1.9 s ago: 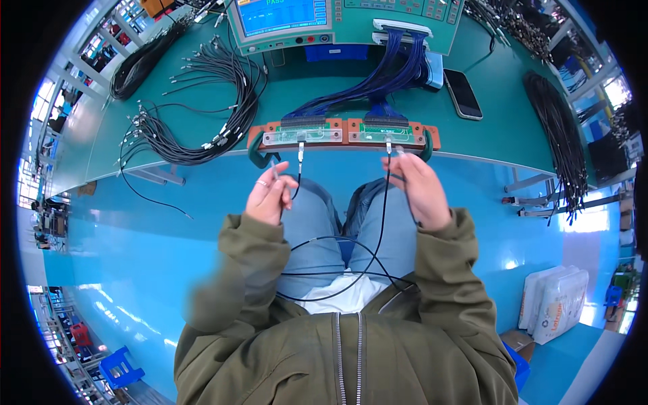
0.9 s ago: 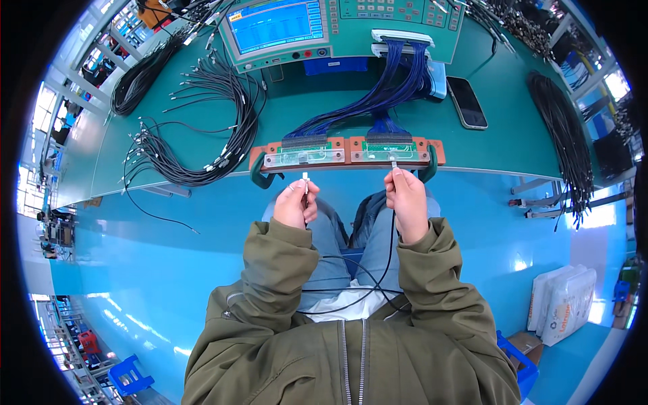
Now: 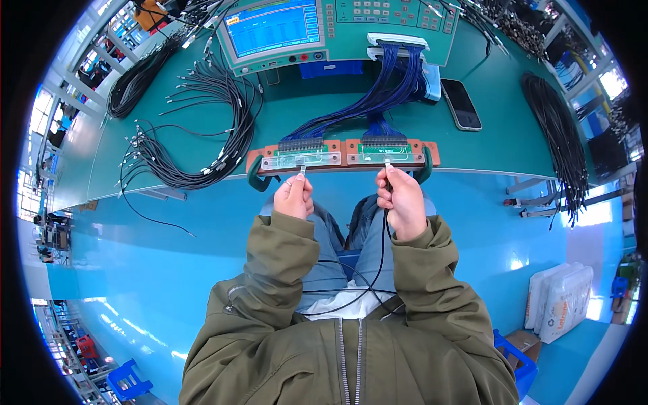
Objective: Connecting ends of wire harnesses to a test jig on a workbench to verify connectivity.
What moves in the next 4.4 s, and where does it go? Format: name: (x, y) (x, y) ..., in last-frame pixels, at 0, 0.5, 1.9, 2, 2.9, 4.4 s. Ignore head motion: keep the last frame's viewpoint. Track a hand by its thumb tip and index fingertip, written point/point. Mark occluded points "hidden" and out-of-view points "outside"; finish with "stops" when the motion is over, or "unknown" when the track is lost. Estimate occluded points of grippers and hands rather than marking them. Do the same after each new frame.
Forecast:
black cable with metal connectors: (346, 264) (345, 266) (365, 285) stops
black cable with metal connectors: hidden hidden hidden hidden (226, 189) (329, 285)
left hand: (299, 177)/(306, 189) (294, 179)/(302, 189) (201, 176)/(215, 184) (200, 181)/(213, 189) (209, 208)/(214, 222) (272, 323)/(290, 331)
right hand: (390, 170)/(382, 176) (391, 170)/(380, 178) (475, 113)/(474, 115) (484, 109)/(481, 111) (485, 105)/(476, 118) (482, 112)/(473, 111)

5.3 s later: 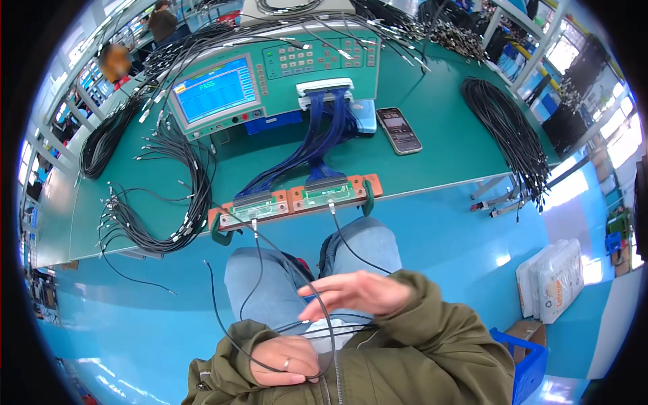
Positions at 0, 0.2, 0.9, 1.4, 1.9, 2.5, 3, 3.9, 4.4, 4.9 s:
black cable with metal connectors: (339, 315) (339, 315) (339, 315) (339, 315) (339, 315) (334, 321) (324, 323) (349, 240) stops
black cable with metal connectors: (332, 344) (327, 336) (331, 298) (335, 308) (334, 314) (329, 312) (321, 310) (356, 285) (355, 289) (355, 291)
left hand: (300, 373)/(314, 374) (300, 367)/(314, 365) (131, 307)/(130, 304) (139, 309)/(141, 307) (229, 255)/(241, 258) (239, 237)/(249, 240) (250, 233)/(258, 241) (260, 259)/(270, 271) (265, 256)/(277, 266) unknown
right hand: (357, 271)/(310, 287) (388, 281)/(362, 298) (530, 231)/(528, 232) (542, 246)/(541, 237) (352, 218)/(340, 224) (334, 205)/(325, 216) (337, 222)/(331, 233) (423, 125)/(416, 137) (416, 124)/(412, 137) (417, 123)/(415, 137)

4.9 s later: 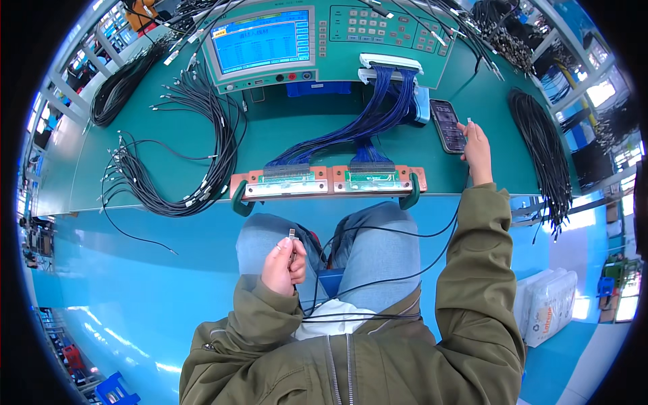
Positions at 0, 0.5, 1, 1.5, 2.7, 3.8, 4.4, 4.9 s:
black cable with metal connectors: (375, 227) (357, 225) (346, 218) (339, 213) (355, 222) hidden hidden hidden
black cable with metal connectors: (375, 282) (359, 287) (337, 301) (336, 303) (361, 301) (337, 214) stops
right hand: (473, 126)/(468, 139) (452, 196)/(444, 209) (380, 205)/(374, 215) (377, 199)/(369, 209) (472, 262)/(486, 243) (467, 241)/(471, 229) (479, 161)/(475, 151) (469, 130)/(463, 132)

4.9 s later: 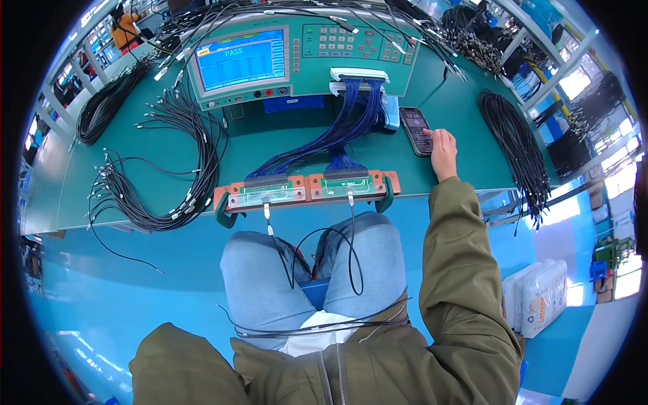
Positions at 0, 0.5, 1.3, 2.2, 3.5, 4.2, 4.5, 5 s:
black cable with metal connectors: hidden hidden (200, 226) (182, 269) (316, 275) (322, 275) (343, 317) (332, 304)
right hand: (440, 133)/(434, 135) (451, 136)/(445, 136) (262, 295)/(257, 297) (268, 266)/(255, 259) (441, 139)/(433, 136) (502, 209)/(503, 206) (541, 259)/(539, 254) (418, 208)/(410, 213)

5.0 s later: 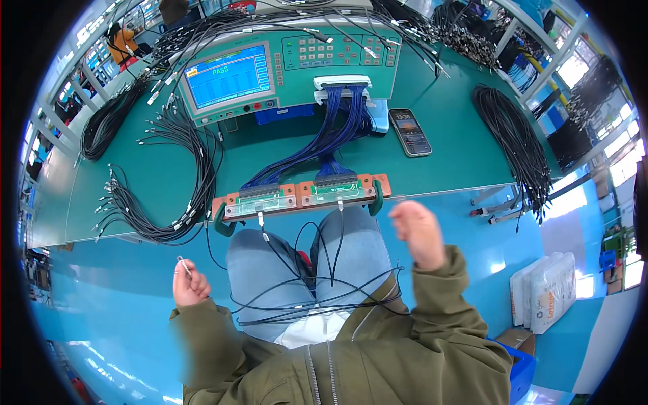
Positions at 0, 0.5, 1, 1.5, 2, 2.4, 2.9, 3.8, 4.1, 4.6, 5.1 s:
black cable with metal connectors: (310, 223) (310, 222) (307, 223) (309, 222) (307, 224) (309, 221) (310, 220) (308, 220) (311, 223) (317, 276) hidden
black cable with metal connectors: (324, 307) (308, 307) (305, 309) (312, 304) (312, 278) (313, 277) (314, 275) (315, 275) (314, 278) (331, 288) (331, 288)
left hand: (175, 263)/(185, 265) (195, 256)/(207, 259) (214, 241)/(225, 249) (246, 223)/(259, 228) (256, 220)/(265, 228) (263, 225)/(269, 235) (261, 218)/(269, 227) (260, 217)/(270, 225) (259, 217)/(268, 224) (184, 273)/(183, 265) (178, 293)/(177, 292)
right hand: (407, 209)/(400, 215) (344, 207)/(340, 216) (342, 202)/(334, 212) (346, 219)/(340, 229) (348, 211)/(341, 221) (348, 211)/(339, 221) (346, 211)/(338, 222) (347, 211)/(340, 222) (346, 208)/(337, 217) (466, 239)/(465, 228) (475, 273)/(475, 267)

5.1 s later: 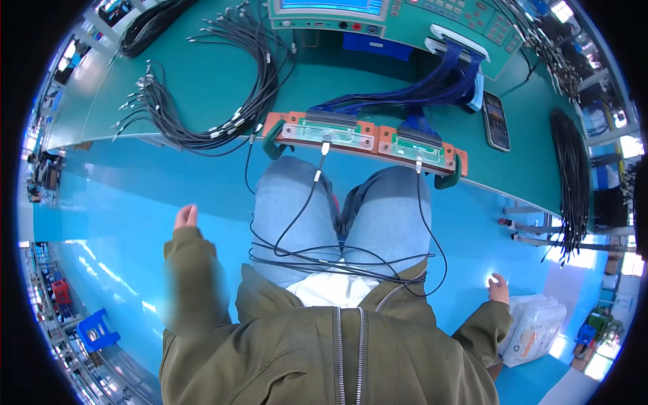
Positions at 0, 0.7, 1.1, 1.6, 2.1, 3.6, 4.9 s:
black cable with metal connectors: hidden (325, 229) (378, 272) (364, 286) (343, 272) (344, 271) (353, 247)
left hand: (191, 207)/(190, 206) (282, 288)/(286, 301) (145, 209)/(148, 213) (153, 221)/(156, 222) (148, 228)/(151, 227) (313, 142)/(321, 156) (320, 153)/(328, 162)
right hand: (491, 283)/(493, 277) (372, 164)/(325, 156) (570, 273)/(564, 279) (539, 281)/(538, 280) (507, 252)/(501, 247) (408, 181)/(397, 189) (416, 170)/(405, 175)

